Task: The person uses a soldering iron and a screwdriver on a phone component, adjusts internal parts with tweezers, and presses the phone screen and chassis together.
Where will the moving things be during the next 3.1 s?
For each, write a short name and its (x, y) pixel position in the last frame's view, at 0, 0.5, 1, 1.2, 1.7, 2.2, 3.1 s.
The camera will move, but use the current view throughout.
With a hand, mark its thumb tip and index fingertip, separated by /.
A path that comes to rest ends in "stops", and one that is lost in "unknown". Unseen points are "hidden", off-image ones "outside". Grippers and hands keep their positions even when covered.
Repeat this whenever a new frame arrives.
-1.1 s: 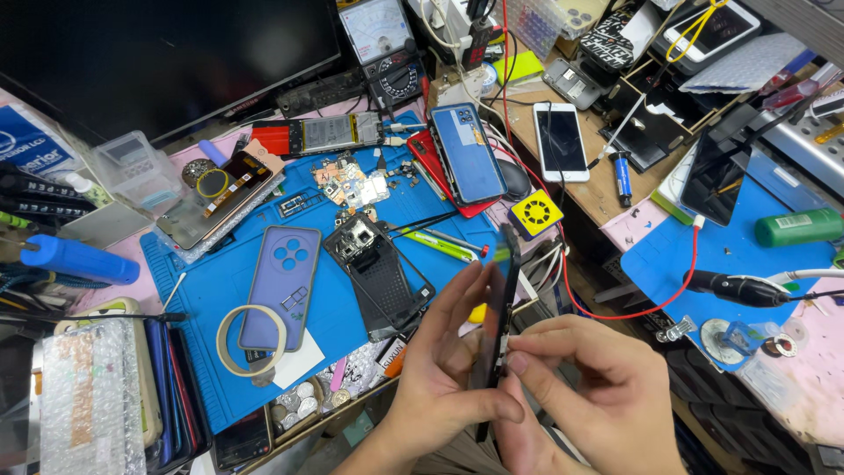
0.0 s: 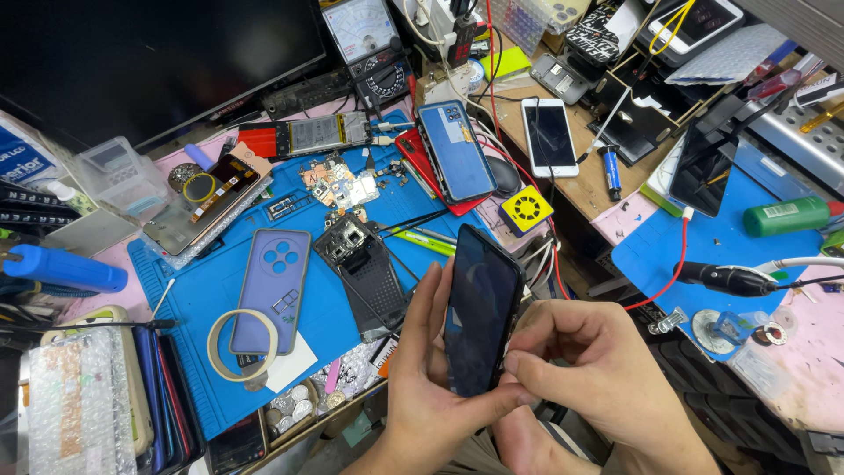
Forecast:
black phone screen and chassis: (481, 310) (478, 311) (483, 337) (485, 343) (485, 344) (482, 337) (489, 341)
left hand: (523, 393)/(433, 266) (520, 386)/(428, 268) (502, 405)/(441, 259) (496, 411)/(452, 259) (508, 422)/(449, 262) (510, 411)/(430, 256) (500, 447)/(437, 268)
right hand: (514, 363)/(519, 364) (508, 360)/(512, 360) (504, 368)/(501, 347) (502, 372)/(503, 344) (507, 378)/(506, 359) (503, 370)/(505, 347) (504, 383)/(526, 371)

